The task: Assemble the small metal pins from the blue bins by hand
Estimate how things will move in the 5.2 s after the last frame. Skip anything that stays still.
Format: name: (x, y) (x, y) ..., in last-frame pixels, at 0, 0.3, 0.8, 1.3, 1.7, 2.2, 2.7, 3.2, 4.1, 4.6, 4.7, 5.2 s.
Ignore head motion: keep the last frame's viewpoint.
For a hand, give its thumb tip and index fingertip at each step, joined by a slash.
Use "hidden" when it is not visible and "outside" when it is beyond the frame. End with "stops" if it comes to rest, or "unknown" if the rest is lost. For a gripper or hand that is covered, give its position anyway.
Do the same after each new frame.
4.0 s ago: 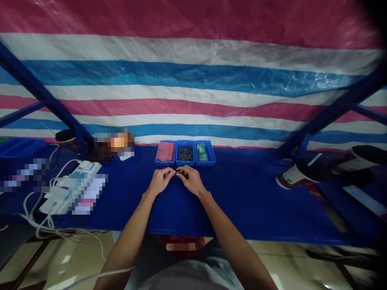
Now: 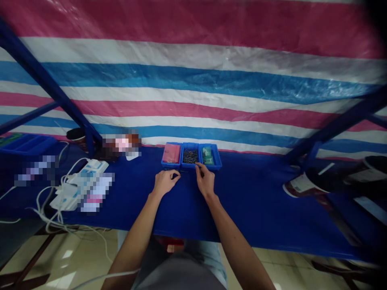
left hand: (179, 176)/(179, 176) (179, 176)/(179, 175) (171, 172)/(172, 172) (172, 171)/(171, 172) (181, 175)/(181, 175) (184, 174)/(184, 176) stops
right hand: (197, 167)/(195, 164) (194, 168)/(192, 167) (194, 169)/(192, 168) (194, 169)/(191, 168) (192, 170)/(189, 170) (182, 179)/(182, 181) (183, 178)/(182, 180) (187, 173)/(184, 173) stops

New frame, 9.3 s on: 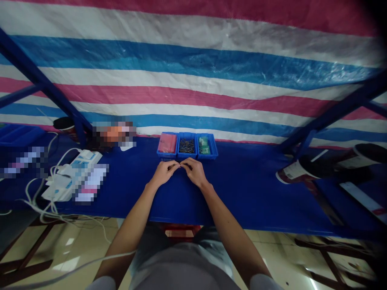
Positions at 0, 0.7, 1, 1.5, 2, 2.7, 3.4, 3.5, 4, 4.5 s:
small metal pin: (180, 164) (180, 164) (180, 164) (180, 163) (192, 149) hidden hidden hidden hidden hidden
left hand: (179, 165)/(180, 168) (179, 165)/(180, 168) (178, 165)/(179, 169) (178, 164)/(178, 168) (174, 160)/(173, 161) (175, 164)/(175, 164) (177, 165)/(178, 162) (177, 165)/(178, 163) (180, 167)/(181, 166) (179, 165)/(179, 168)
right hand: (182, 164)/(179, 165) (183, 163)/(181, 168) (182, 164)/(180, 166) (183, 164)/(181, 165) (193, 151)/(192, 149) (184, 162)/(182, 159) (184, 164)/(183, 165) (185, 164)/(184, 165) (185, 163)/(183, 164) (180, 164)/(178, 165)

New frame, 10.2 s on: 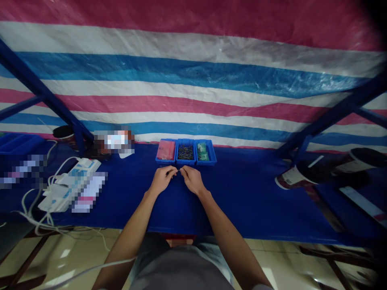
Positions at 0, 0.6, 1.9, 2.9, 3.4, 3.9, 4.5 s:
small metal pin: (179, 170) (179, 170) (178, 171) (179, 170) (179, 170) (188, 160) hidden
right hand: (181, 169)/(182, 175) (182, 168)/(183, 177) (180, 172)/(176, 172) (180, 168)/(182, 178) (182, 170)/(178, 174) (190, 162)/(186, 161) (205, 162)/(205, 159)

